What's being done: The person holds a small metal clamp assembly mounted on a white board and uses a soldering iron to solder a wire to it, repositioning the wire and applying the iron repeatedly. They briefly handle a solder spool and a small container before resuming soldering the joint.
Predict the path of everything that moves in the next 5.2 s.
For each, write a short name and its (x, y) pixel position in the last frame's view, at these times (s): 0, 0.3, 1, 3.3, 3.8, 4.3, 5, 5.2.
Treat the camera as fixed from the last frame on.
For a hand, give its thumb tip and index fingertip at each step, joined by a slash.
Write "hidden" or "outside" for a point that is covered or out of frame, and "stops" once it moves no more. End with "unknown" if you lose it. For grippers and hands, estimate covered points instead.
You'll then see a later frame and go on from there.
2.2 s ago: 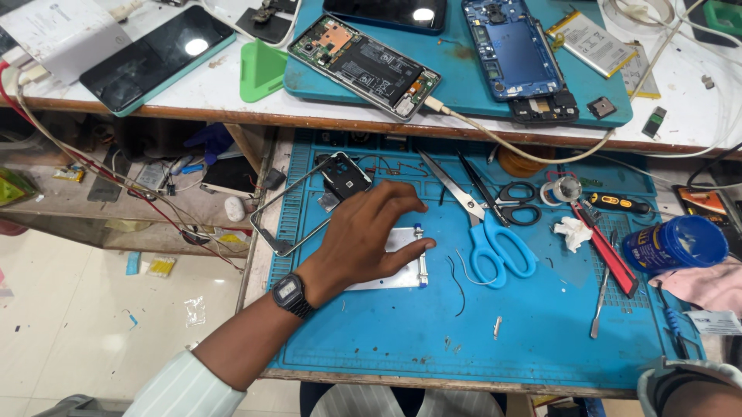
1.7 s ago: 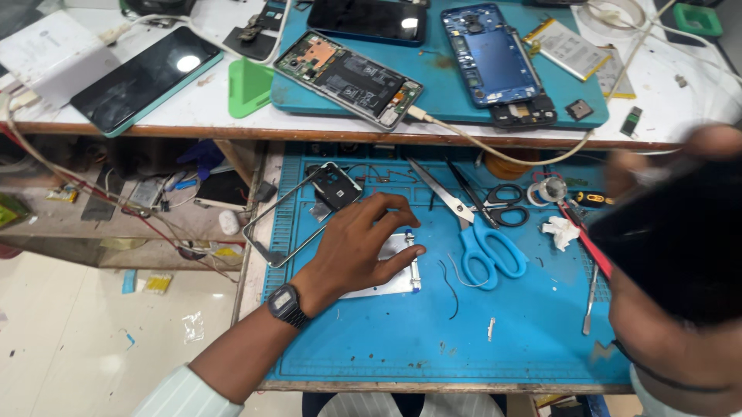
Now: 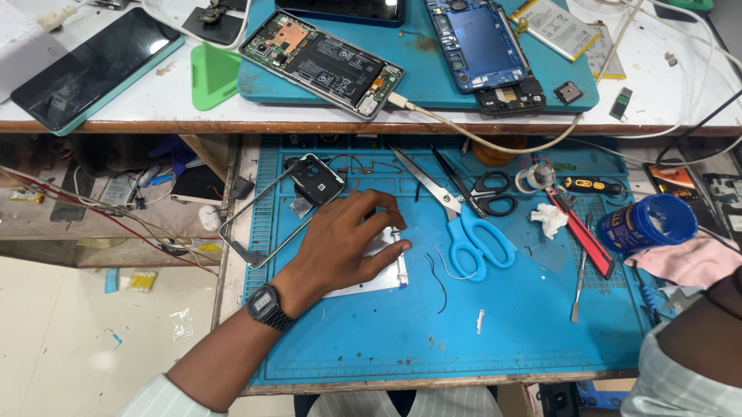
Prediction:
black smartphone: hidden (698, 130) (484, 161) hidden hidden hidden hidden hidden
left hand: (407, 248)/(396, 231) (406, 246)/(395, 229) (450, 256)/(468, 209) (297, 180)/(281, 147) (351, 236)/(341, 214) (352, 233)/(346, 217) (361, 223)/(353, 217) (354, 224)/(349, 217)
right hand: (715, 168)/outside outside/(689, 16) (512, 201)/(462, 134) outside/(662, 20) (729, 14)/(738, 32) (741, 73)/outside (610, 236)/(625, 220) (612, 209)/(621, 203)

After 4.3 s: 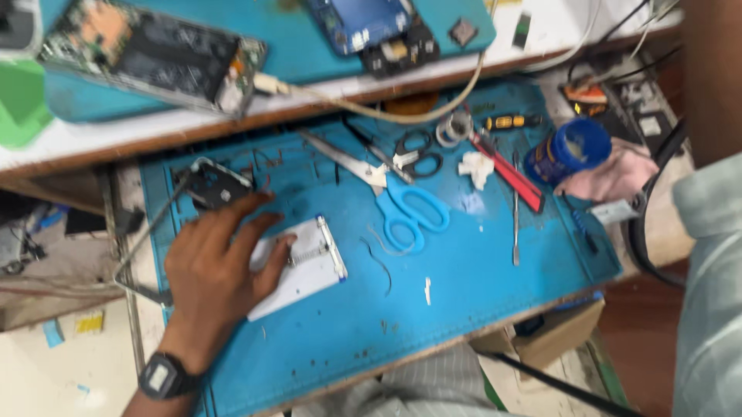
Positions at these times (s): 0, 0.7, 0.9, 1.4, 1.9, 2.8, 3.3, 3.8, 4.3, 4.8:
black soldering iron: hidden (557, 146) (554, 144) (585, 163) (577, 164) (575, 164) (576, 164) (578, 165) (593, 182) (600, 193)
left hand: (285, 234)/(273, 220) (291, 222)/(278, 219) (284, 225)/(274, 220) (271, 235)/(265, 232) (272, 238)/(269, 237) (273, 238)/(269, 242) (275, 240)/(270, 242) (276, 240)/(269, 242) (274, 239)/(268, 243) (303, 250)/(300, 246)
right hand: outside (539, 172)/(551, 151) (537, 144)/(546, 133) (532, 136)/(546, 142) (512, 132)/(528, 132) (510, 135)/(525, 130) (512, 137)/(525, 131) (516, 140)/(528, 131) (546, 161)/(566, 149) (602, 195)/(607, 180)

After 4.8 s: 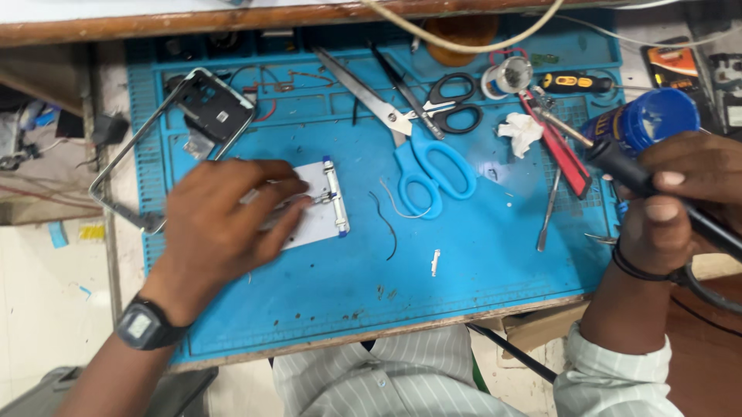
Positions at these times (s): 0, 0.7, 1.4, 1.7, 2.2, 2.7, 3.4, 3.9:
black soldering iron: (655, 191) (624, 144) (634, 119) (633, 117) (631, 111) (567, 123) (523, 168) (503, 185)
short piece of silver solder wire: (397, 211) hidden hidden hidden hidden (337, 127) (325, 178) (313, 184)
left hand: (303, 199)/(300, 194) (390, 210)/(397, 201) (416, 221)/(402, 228) (423, 227)/(405, 231) (423, 213)/(426, 208) (326, 151)/(327, 107) (323, 181)/(323, 166) (320, 196)/(316, 184)
right hand: (659, 193)/(668, 177) (633, 129)/(626, 133) (676, 105)/(637, 128) (674, 104)/(637, 125) (680, 105)/(628, 121) (559, 129)/(558, 118) (505, 169)/(515, 140) (484, 181)/(497, 160)

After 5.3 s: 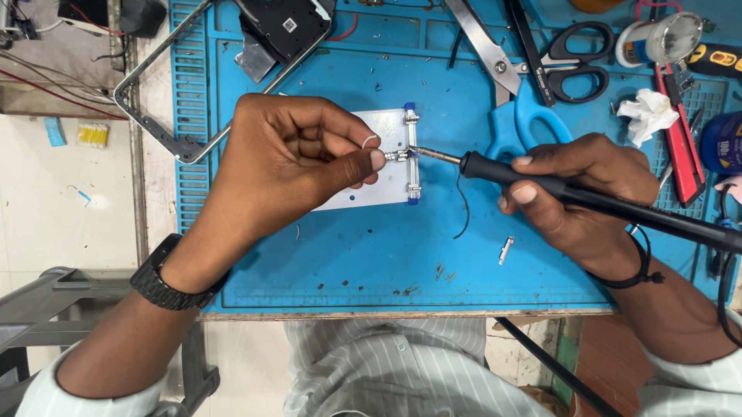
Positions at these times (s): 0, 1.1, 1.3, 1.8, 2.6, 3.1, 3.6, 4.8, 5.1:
black soldering iron: (574, 195) (574, 198) (573, 195) (574, 196) (574, 185) (574, 177) stops

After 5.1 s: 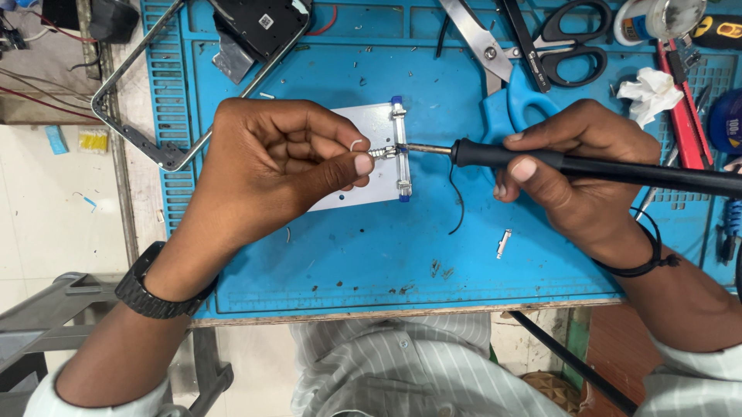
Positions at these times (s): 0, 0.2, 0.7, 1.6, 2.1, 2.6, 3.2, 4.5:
black soldering iron: (574, 166) (574, 166) (574, 168) (570, 173) (568, 181) (564, 192) (558, 195) (564, 185)
right hand: (518, 157)/(522, 145) (518, 156)/(523, 144) (516, 158)/(521, 145) (509, 158)/(518, 150) (504, 162)/(519, 154) (499, 171)/(516, 160) (495, 177)/(513, 166) (509, 166)/(524, 156)

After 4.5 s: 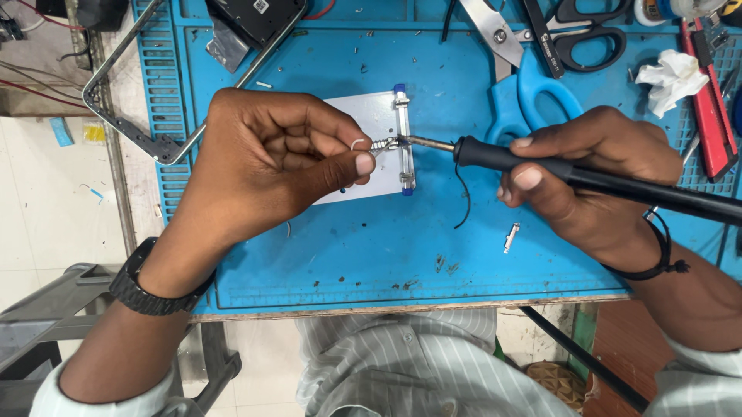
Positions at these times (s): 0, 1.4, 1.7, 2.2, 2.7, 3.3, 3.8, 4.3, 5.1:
black soldering iron: (576, 177) (575, 175) (572, 176) (571, 176) (571, 181) (570, 179) (569, 184) (607, 147) (552, 195)
short piece of silver solder wire: (356, 141) (344, 135) (343, 134) (343, 130) (340, 128) (339, 127) (338, 125) (327, 118) (444, 192)
left hand: (363, 164)/(359, 147) (353, 153)/(347, 144) (353, 153)/(347, 145) (353, 150)/(346, 140) (350, 148)/(346, 133) (349, 146)/(345, 134) (348, 143)/(344, 131) (342, 139)/(335, 126) (409, 207)/(411, 195)
right hand: (518, 157)/(535, 147) (518, 159)/(531, 147) (516, 159)/(529, 146) (516, 159)/(529, 147) (510, 163)/(527, 149) (514, 163)/(531, 147) (507, 168)/(524, 150) (576, 148)/(583, 109) (460, 196)/(489, 167)

